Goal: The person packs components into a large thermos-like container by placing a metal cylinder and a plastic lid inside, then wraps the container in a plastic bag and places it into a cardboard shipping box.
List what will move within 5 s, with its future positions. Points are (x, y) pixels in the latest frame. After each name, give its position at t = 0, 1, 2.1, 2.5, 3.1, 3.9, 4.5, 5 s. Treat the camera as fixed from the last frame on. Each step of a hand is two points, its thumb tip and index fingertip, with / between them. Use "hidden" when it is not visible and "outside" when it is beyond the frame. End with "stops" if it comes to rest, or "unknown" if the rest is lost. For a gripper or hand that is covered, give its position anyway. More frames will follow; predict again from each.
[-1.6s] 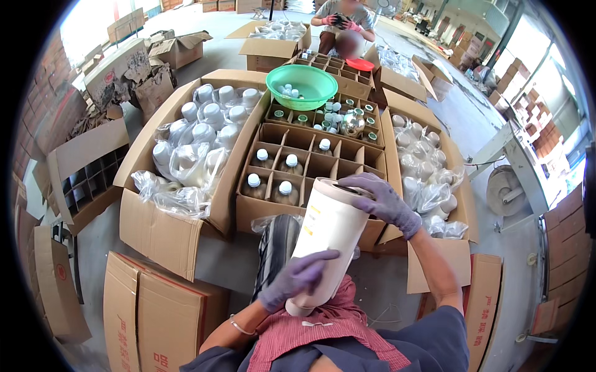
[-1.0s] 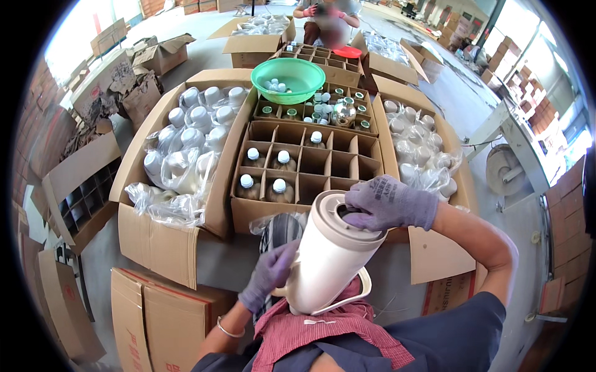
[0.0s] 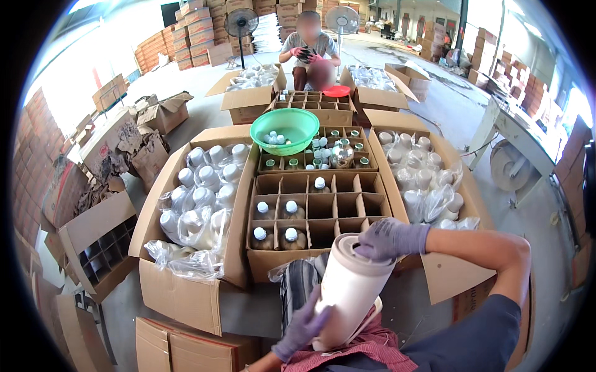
cream thermos jug: (350, 290) (341, 282) (329, 268) (342, 276) (326, 286) (192, 243) (191, 230) (202, 255)
clear plastic bag: (293, 267) (293, 267) (296, 235) (344, 239) (323, 264) (191, 243) (193, 229) (201, 253)
left hand: (325, 308)/(318, 287) (311, 288)/(320, 279) (288, 222)/(294, 219) (322, 300)/(331, 291) (299, 301)/(295, 286) (229, 250)/(231, 239) (230, 239)/(235, 233) (154, 230)/(156, 226)
right hand: (360, 253)/(369, 246) (362, 257)/(356, 241) (343, 224)/(342, 213) (373, 270)/(379, 258) (359, 341)/(353, 338) (214, 265)/(200, 260) (202, 202)/(195, 201) (199, 264)/(194, 260)

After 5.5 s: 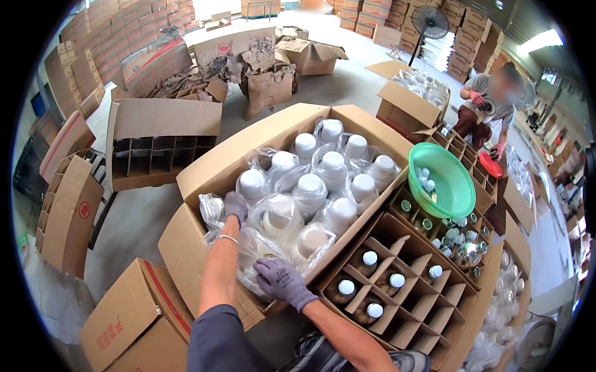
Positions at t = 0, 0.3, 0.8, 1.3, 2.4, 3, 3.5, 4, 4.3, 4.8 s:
clear plastic bag: (261, 260) (263, 256) (272, 271) stops
white thermos jug shell: (222, 212) (283, 177) (371, 354) outside outside outside outside stops
clear plastic bag: (216, 209) (286, 170) (361, 322) (397, 305) outside (394, 353) stops
white round lid with black center: hidden hidden hidden hidden (412, 351) (417, 355) (399, 303) (425, 306) (428, 298) (424, 320)
left hand: (243, 194)/(242, 195) (262, 163)/(268, 165) (316, 351)/(328, 350) (359, 337)/(373, 318) (399, 314)/(411, 322) (412, 343)/(419, 316) (401, 301)/(393, 290) (420, 290)/(420, 288) (435, 302)/(426, 288) (425, 300)/(424, 299)
right hand: (259, 278)/(257, 267) (266, 271)/(266, 255) (406, 365)/(393, 333) (437, 362)/(442, 352) (429, 370)/(427, 353) (441, 368)/(430, 338) (406, 311)/(424, 288) (425, 319)/(438, 294) (419, 314)/(438, 295) (428, 331)/(416, 331)

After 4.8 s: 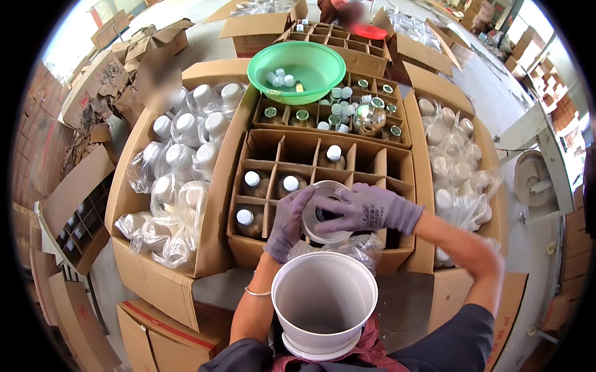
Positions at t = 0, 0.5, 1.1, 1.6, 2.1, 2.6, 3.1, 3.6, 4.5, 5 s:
white round lid with black center: (328, 212) (316, 188) (300, 180) (345, 188) (334, 189) (362, 208) (349, 193) (350, 217) (367, 216) (374, 208)
left hand: (309, 192)/(318, 191) (320, 184)/(308, 172) (271, 168)/(280, 160) (349, 205)/(346, 167) (342, 199)/(336, 184) (360, 206)/(358, 179) (346, 188)/(351, 175) (361, 212)/(352, 182) (368, 221)/(363, 199) (374, 225)/(368, 194)
right hand: (344, 221)/(323, 228) (313, 193)/(325, 178) (351, 184)/(345, 187) (364, 164)/(347, 164) (324, 222)/(338, 177) (384, 191)/(358, 192) (365, 224)/(350, 192) (345, 253)/(348, 199) (359, 245)/(371, 189) (398, 233)/(386, 187)

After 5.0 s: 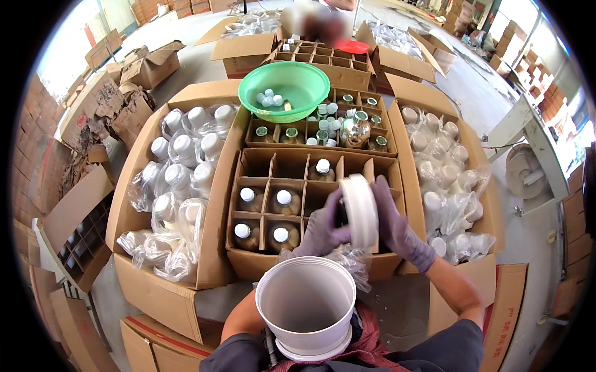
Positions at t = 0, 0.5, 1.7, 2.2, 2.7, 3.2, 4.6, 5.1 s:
white round lid with black center: (359, 212) (356, 248) (352, 201) (315, 198) (300, 197) (242, 226) (209, 246) (206, 249)
small white cap: (280, 234) (280, 234) (280, 234) hidden hidden hidden (270, 221) (300, 199)
left hand: (361, 228)/(353, 200) (370, 242)/(372, 229) (338, 211)/(332, 188) (299, 197)/(306, 192) (304, 200)/(288, 188) (225, 228)/(229, 216) (210, 251)/(228, 236) (208, 254)/(226, 238)
right hand: (382, 232)/(369, 192) (357, 279)/(351, 239) (371, 207)/(365, 183) (320, 218)/(312, 193) (302, 213)/(309, 192) (272, 245)/(267, 236) (270, 213)/(275, 218) (292, 199)/(293, 195)

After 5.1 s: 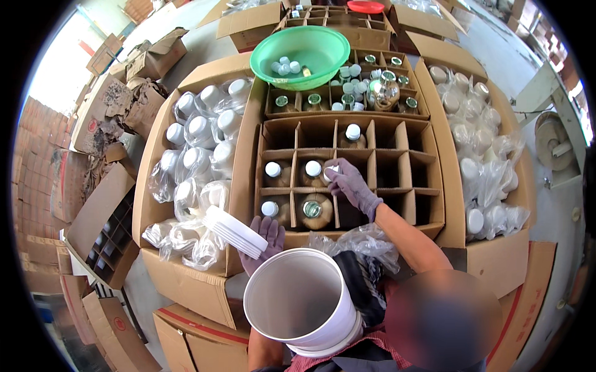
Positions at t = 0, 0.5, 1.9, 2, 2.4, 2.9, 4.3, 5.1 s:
white thermos jug shell: (303, 303) (303, 303) (303, 303) (303, 303) (303, 303) (303, 303) (362, 317) (364, 337)
white round lid with black center: (236, 232) (266, 220) (260, 248) (263, 255) (268, 220) (298, 210) (371, 273) (390, 306)
silver glass thermos liner: (315, 176) (315, 176) (353, 231) (355, 245) (354, 269) (348, 271) hidden hidden
small white cap: (332, 170) (313, 67) hidden hidden hidden hidden hidden hidden
left hand: (239, 236)/(257, 218) (256, 232)/(262, 217) (325, 249)/(314, 224) (330, 260)/(322, 236) (253, 228)/(275, 209) (284, 204)/(273, 191) (340, 261)/(341, 252) (362, 349)/(379, 326)
right hand: (324, 171)/(325, 166) (302, 157)/(302, 143) (371, 235)/(377, 152) (368, 243)/(363, 177) (351, 245)/(350, 235) (342, 257)/(358, 242) (391, 236)/(372, 243) (392, 290)/(391, 257)

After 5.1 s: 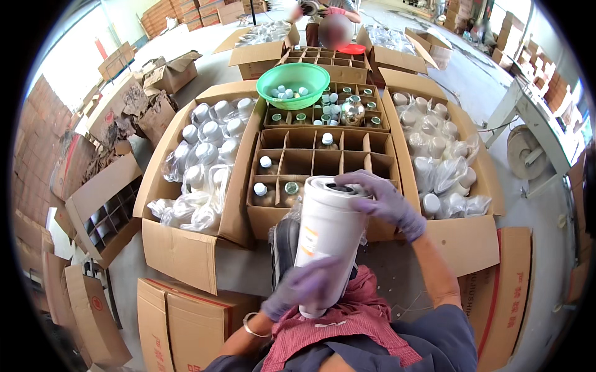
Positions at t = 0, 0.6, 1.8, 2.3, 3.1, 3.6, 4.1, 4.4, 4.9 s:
white thermos jug shell: (328, 246) (328, 246) (319, 246) (327, 245) (328, 239) (328, 239) (338, 246) (316, 244) (343, 210)
clear plastic bag: (291, 219) (291, 219) (291, 219) (291, 219) (311, 218) (338, 186) (354, 219) (320, 233) (346, 205)
white round lid with black center: (337, 189) (331, 188) (316, 190) (327, 193) (337, 193) (337, 193) hidden hidden hidden
left hand: (330, 272)/(343, 252) (331, 273)/(336, 247) (345, 278)/(356, 259) (317, 261)/(322, 242) (283, 223)/(292, 226) (293, 224)/(306, 212) (304, 260)/(313, 252) (276, 306)/(281, 298) (318, 248)/(314, 231)
right hand: (345, 202)/(343, 184) (351, 200)/(341, 186) (326, 202)/(321, 183) (331, 186)/(330, 187) (330, 168)/(342, 172) (375, 196)/(377, 179) (372, 239)/(368, 234) (341, 306)/(341, 298) (343, 278)/(364, 254)

